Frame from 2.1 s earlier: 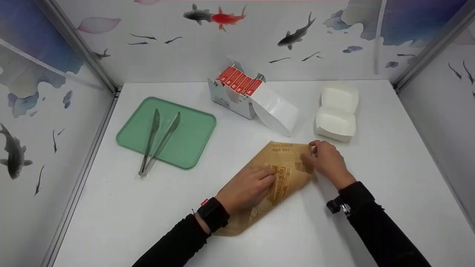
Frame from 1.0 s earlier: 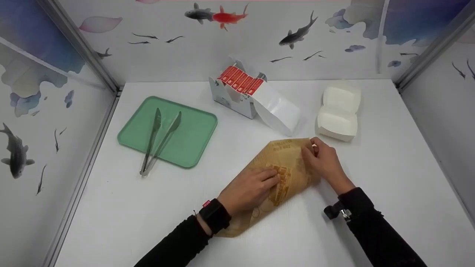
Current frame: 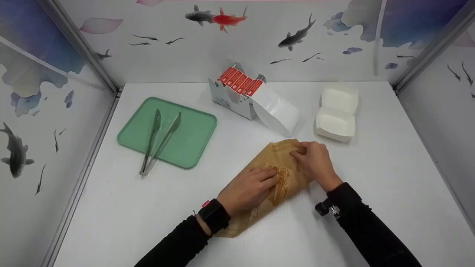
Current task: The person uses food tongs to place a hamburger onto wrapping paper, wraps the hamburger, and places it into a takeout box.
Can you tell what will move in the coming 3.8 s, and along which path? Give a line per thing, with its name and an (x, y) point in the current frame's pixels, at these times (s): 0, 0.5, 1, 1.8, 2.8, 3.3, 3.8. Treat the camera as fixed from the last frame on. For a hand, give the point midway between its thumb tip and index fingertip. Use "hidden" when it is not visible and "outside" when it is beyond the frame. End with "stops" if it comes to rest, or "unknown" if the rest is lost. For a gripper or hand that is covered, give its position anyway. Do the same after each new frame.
right hand: (295, 151) (297, 156) (297, 158) (278, 173) (275, 180) (277, 176) (283, 174)

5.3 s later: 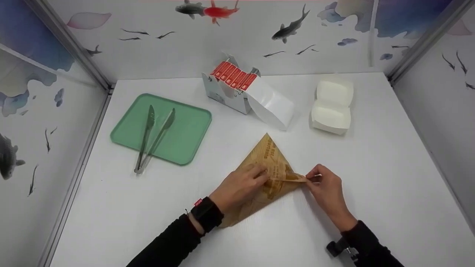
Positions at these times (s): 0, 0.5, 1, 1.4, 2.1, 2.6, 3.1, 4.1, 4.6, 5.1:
left hand: (266, 180) (265, 177) (271, 176) (273, 174) (251, 141) (256, 143) (254, 145) (252, 143) (254, 145) (276, 169)
right hand: (308, 180) (307, 177) (303, 184) (274, 169) (268, 174) (268, 175) (271, 177) (270, 179) (271, 178) (275, 180)

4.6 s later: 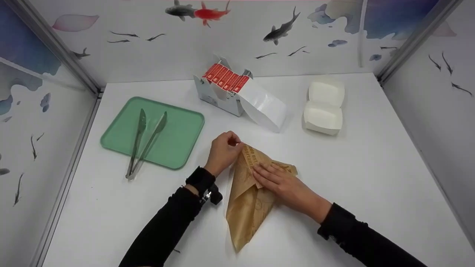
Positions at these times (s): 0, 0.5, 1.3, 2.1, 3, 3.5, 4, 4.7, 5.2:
hamburger wrapped in brown printed paper: (254, 188) (256, 190) (260, 187) (258, 188) (259, 183) (259, 180) stops
left hand: (248, 147) (270, 171) (270, 173) (270, 174) (268, 176) (268, 176) (269, 176) (250, 178) (248, 189)
right hand: (265, 180) (269, 182) (277, 178) (279, 199) (275, 200) (278, 185) (278, 188) (276, 177) (275, 177)

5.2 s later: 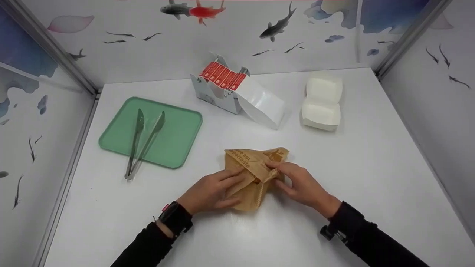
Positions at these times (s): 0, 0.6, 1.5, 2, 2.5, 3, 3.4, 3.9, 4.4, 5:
left hand: (247, 187) (253, 179) (255, 177) (258, 178) (258, 181) (253, 180) (251, 175) (248, 172) (234, 179) (235, 192)
right hand: (274, 174) (272, 175) (272, 176) (276, 188) (272, 187) (273, 188) (271, 187) (272, 188) (270, 188) (267, 181)

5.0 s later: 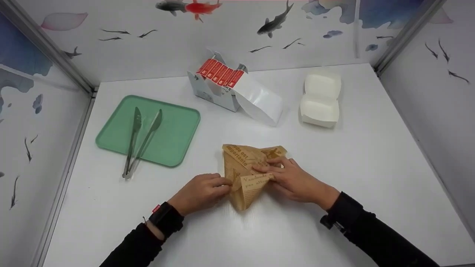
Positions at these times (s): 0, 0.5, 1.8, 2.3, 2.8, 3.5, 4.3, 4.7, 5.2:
hamburger wrapped in brown printed paper: (251, 172) (251, 168) (252, 166) (251, 165) (249, 166) (247, 165) (247, 164) stops
left hand: (234, 190) (236, 176) (240, 173) (236, 176) (236, 177) (231, 181) (231, 166) (246, 164) (261, 168)
right hand: (266, 178) (268, 177) (264, 159) (264, 155) (259, 159) (257, 163) (256, 163) (256, 162) (259, 161)

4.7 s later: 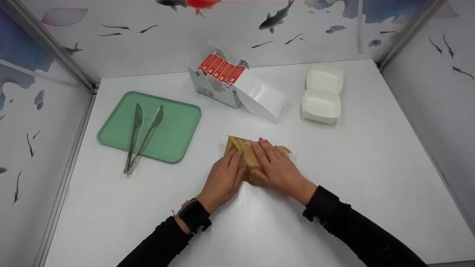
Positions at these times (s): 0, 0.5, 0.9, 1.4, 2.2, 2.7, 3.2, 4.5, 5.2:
hamburger wrapped in brown printed paper: (249, 159) (248, 157) (246, 157) (242, 156) (239, 156) (228, 152) (225, 150) stops
small red sticker: hidden hidden hidden hidden hidden hidden (230, 75) (260, 54) (233, 120)
left hand: (247, 160) (262, 164) (259, 162) (251, 165) (245, 167) (239, 165) (237, 165) (237, 165) (228, 161)
right hand: (257, 159) (260, 157) (267, 163) (258, 178) (251, 178) (253, 104) (235, 84) (261, 56) (246, 123)

